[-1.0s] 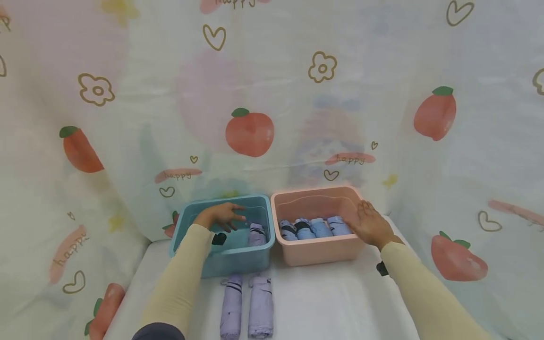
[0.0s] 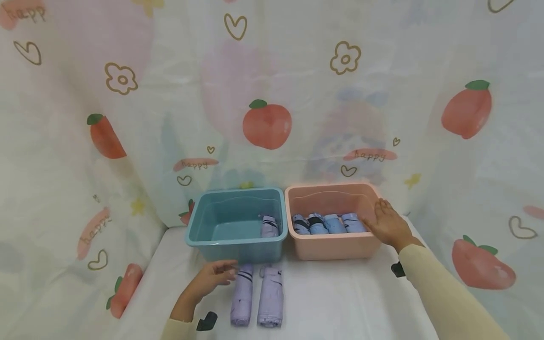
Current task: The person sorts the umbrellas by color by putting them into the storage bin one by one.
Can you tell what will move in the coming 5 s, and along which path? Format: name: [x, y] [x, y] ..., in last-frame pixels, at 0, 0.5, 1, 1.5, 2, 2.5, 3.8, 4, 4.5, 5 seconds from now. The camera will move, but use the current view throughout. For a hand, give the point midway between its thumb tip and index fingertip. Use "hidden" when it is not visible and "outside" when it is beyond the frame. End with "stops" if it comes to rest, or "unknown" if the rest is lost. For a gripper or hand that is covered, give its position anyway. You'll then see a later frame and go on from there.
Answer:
purple folded umbrella with black stripes: [242, 296] [243, 296] [245, 297] [229, 289] [232, 249] [229, 215] [243, 231] [244, 231] [256, 230] [255, 229]
left hand: [246, 266] [254, 289] [261, 291] [245, 286] [246, 249] [245, 215] [253, 232] [254, 232] [267, 232] [263, 221]

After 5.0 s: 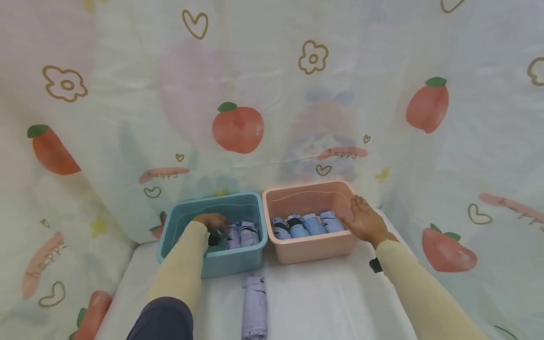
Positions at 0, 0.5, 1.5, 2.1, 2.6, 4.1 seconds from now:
purple folded umbrella: [254, 308] [254, 308] [254, 308] [257, 307] [253, 306] [190, 221]
left hand: [241, 227] [231, 217] [251, 296] [269, 299] [267, 298] [207, 218]

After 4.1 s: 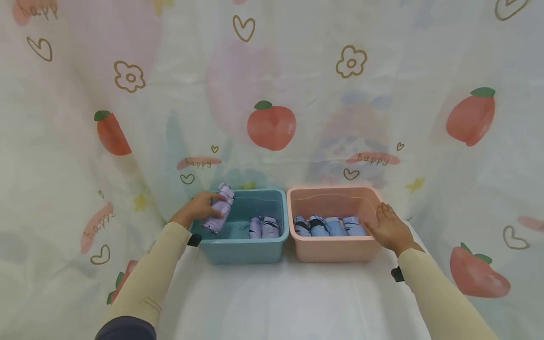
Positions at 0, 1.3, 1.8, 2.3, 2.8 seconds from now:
purple folded umbrella: [219, 210] [234, 230] [234, 230] [244, 231] hidden
left hand: [235, 208] [243, 231] [245, 232] [254, 232] unknown

